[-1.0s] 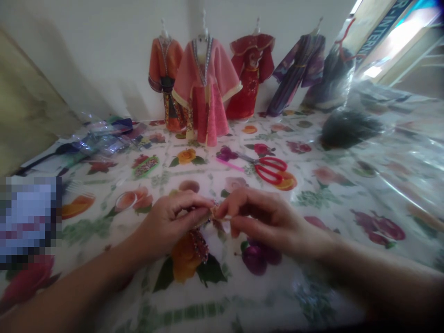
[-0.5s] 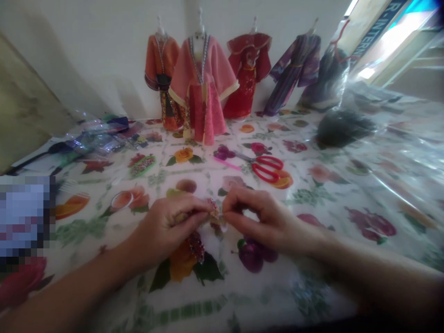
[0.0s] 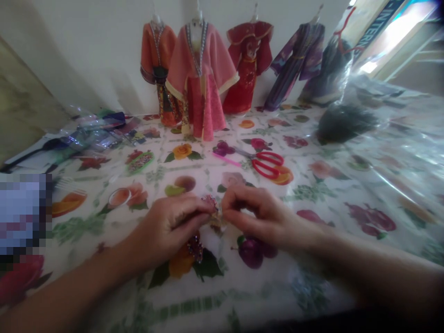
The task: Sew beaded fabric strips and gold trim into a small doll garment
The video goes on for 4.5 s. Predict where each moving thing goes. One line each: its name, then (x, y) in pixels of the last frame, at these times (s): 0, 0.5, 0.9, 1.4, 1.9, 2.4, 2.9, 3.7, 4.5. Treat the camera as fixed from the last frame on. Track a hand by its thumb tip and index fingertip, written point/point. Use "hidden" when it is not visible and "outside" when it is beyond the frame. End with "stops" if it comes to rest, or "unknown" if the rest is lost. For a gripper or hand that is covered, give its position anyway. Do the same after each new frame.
beaded fabric piece with gold trim: (205, 224) (201, 223) (201, 223) (196, 226) (196, 223) (198, 223) (201, 238) stops
left hand: (209, 216)/(217, 218) (204, 203)/(209, 202) (204, 203)/(212, 203) (206, 202)/(212, 203) (204, 201)/(209, 199) (203, 202)/(210, 202) (210, 224)/(216, 227) (212, 227)/(220, 228) (213, 227)/(221, 229)
right hand: (225, 214)/(231, 221) (231, 222)/(231, 228) (229, 231)/(226, 235) (227, 229)/(224, 232) (230, 226)/(224, 229) (231, 231)/(223, 233) (230, 222)/(233, 227) (222, 228)/(226, 230) (222, 227)/(226, 231)

